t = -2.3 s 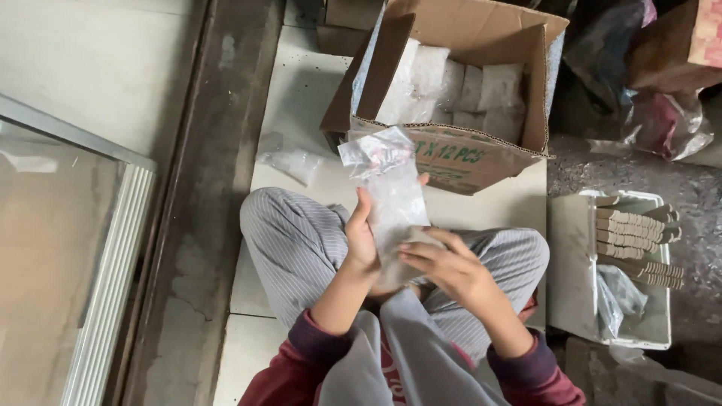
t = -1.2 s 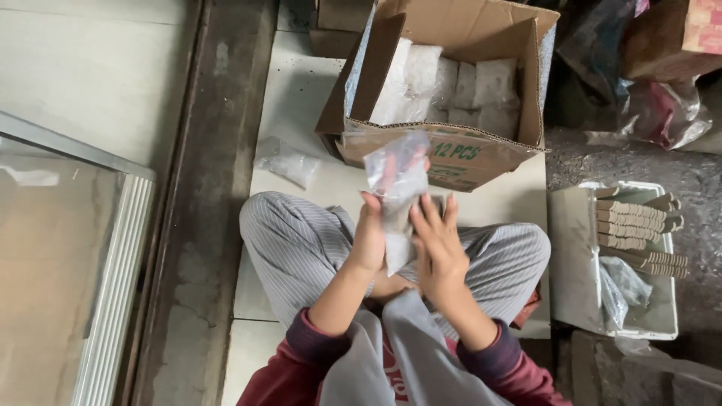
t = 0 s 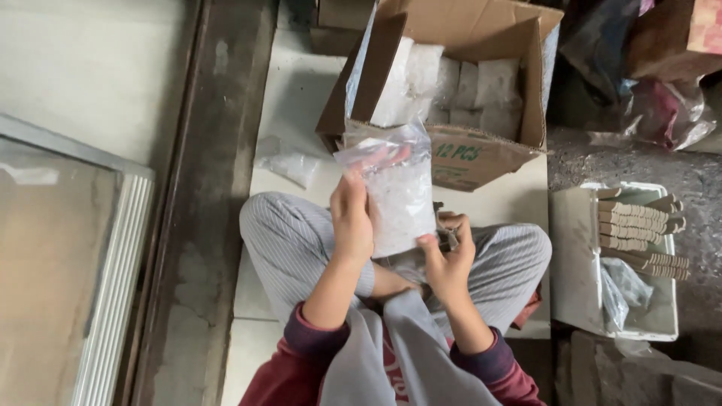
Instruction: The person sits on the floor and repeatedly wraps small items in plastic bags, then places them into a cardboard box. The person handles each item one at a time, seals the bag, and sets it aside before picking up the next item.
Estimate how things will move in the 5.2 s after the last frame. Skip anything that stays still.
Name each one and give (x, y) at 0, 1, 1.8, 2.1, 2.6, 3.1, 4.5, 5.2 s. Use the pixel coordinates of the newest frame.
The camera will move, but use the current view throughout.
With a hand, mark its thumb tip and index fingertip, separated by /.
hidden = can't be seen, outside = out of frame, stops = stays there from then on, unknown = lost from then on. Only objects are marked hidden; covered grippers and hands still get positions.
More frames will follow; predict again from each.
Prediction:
clear plastic bag of white granules: (395, 194) (422, 234) (387, 195) (385, 185) (400, 173) (389, 156) (373, 180) (412, 216)
grey-brown wiping cloth: (444, 235) (485, 209) (456, 240) (402, 197) (417, 220) (381, 194) (426, 220) (476, 199)
left hand: (350, 164)/(376, 141) (419, 208)/(424, 210) (347, 158)/(364, 153) (354, 152)/(369, 154) (369, 159)/(397, 147) (366, 169)/(398, 150) (377, 178)/(354, 147) (419, 232)/(402, 193)
right hand: (421, 232)/(437, 231) (447, 187)/(453, 191) (482, 231)/(454, 216) (445, 232)/(404, 212) (417, 233)/(407, 228) (390, 229)/(377, 189) (428, 219)/(424, 227) (449, 200)/(460, 188)

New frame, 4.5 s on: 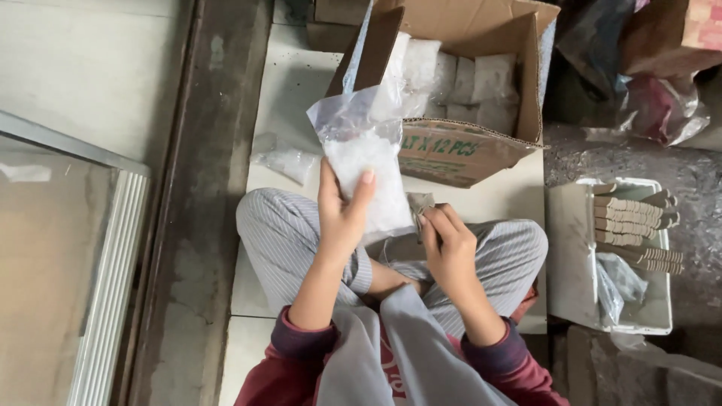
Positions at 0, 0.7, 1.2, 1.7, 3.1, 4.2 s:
clear plastic bag of white granules: (367, 175) (406, 210) (404, 215) (376, 213) (292, 170) (280, 154)
grey-brown wiping cloth: (421, 214) (470, 192) (500, 192) (440, 172) (316, 168) (322, 170)
small clear plastic bag of white granules: (287, 162) (287, 162) (287, 162) (287, 162) (283, 151) (290, 132)
left hand: (371, 173)/(347, 142) (413, 225)/(396, 188) (407, 232)/(393, 195) (375, 221)/(357, 193) (281, 178)/(273, 186) (295, 175)/(291, 146)
right hand: (423, 214)/(419, 221) (443, 194)/(454, 182) (516, 149)/(501, 156) (425, 161)/(436, 149) (313, 162)/(306, 144) (318, 175)/(301, 153)

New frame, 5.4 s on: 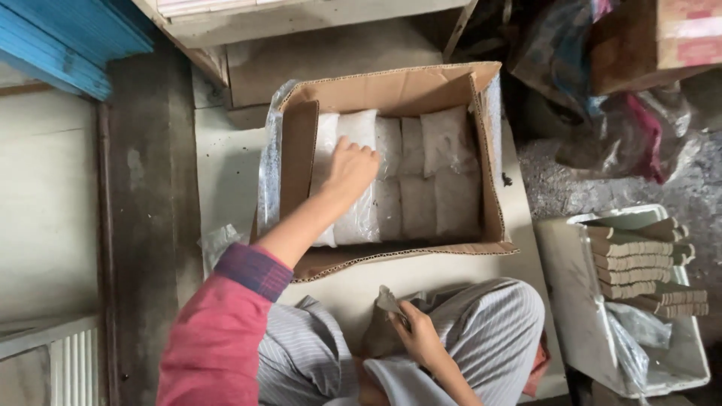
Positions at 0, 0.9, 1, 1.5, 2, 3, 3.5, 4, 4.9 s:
grey-brown wiping cloth: (387, 318) (443, 250) (452, 268) (467, 207) (404, 263) (386, 244) (481, 279) (350, 337) (385, 385)
clear plastic bag of white granules: (357, 138) (395, 275) (398, 266) (405, 245) (361, 269) (361, 314) (361, 383) (373, 383) outside
left hand: (366, 164)/(370, 160) (341, 209)/(349, 215) (264, 220)/(274, 180) (379, 225)/(316, 191) (315, 240)/(345, 194) (328, 285)/(361, 230) (358, 328)/(348, 271) (359, 311)/(376, 293) (362, 404)/(407, 376)
right hand: (392, 316)/(393, 314) (422, 212)/(428, 181) (431, 217)/(448, 221) (430, 199)/(468, 166) (391, 264)/(423, 247) (370, 202)/(352, 183) (530, 273)/(513, 264) (392, 337)/(368, 312) (386, 401)/(372, 391)

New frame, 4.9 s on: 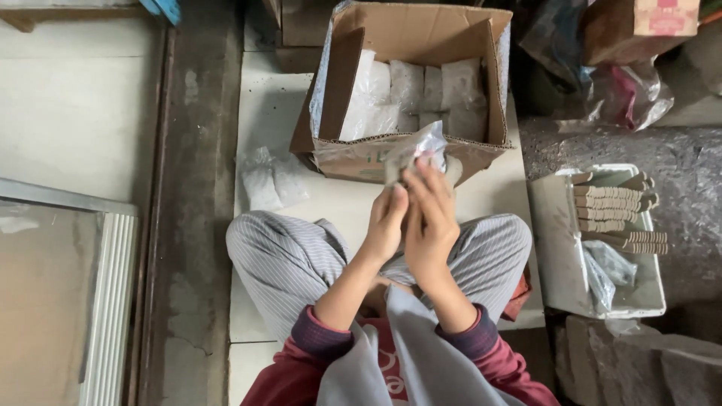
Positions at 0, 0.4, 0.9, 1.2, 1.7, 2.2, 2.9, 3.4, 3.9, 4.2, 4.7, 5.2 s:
grey-brown wiping cloth: (415, 171) (434, 159) (419, 208) (402, 207) (391, 247) (397, 247) (392, 238) (389, 246) stops
clear plastic bag of white granules: (417, 158) (405, 199) (388, 218) (376, 224) (377, 221) (377, 223) (383, 236) (385, 232) stops
left hand: (399, 175)/(429, 180) (381, 194)/(402, 171) (384, 202)/(385, 199) (377, 207)/(376, 206) (381, 228)/(381, 226) (376, 239)/(387, 228) (380, 226)/(385, 203) (382, 222)/(381, 224) (385, 232)/(382, 223) (384, 233)/(382, 223) (386, 233)/(384, 224) (388, 228)/(383, 225)
right hand: (413, 190)/(406, 172) (432, 161)/(421, 155) (400, 205)/(413, 206) (389, 214)/(403, 209) (386, 221)/(392, 223) (393, 225)/(396, 233) (388, 228)/(388, 233) (382, 229)/(387, 234) (381, 228)/(379, 229) stops

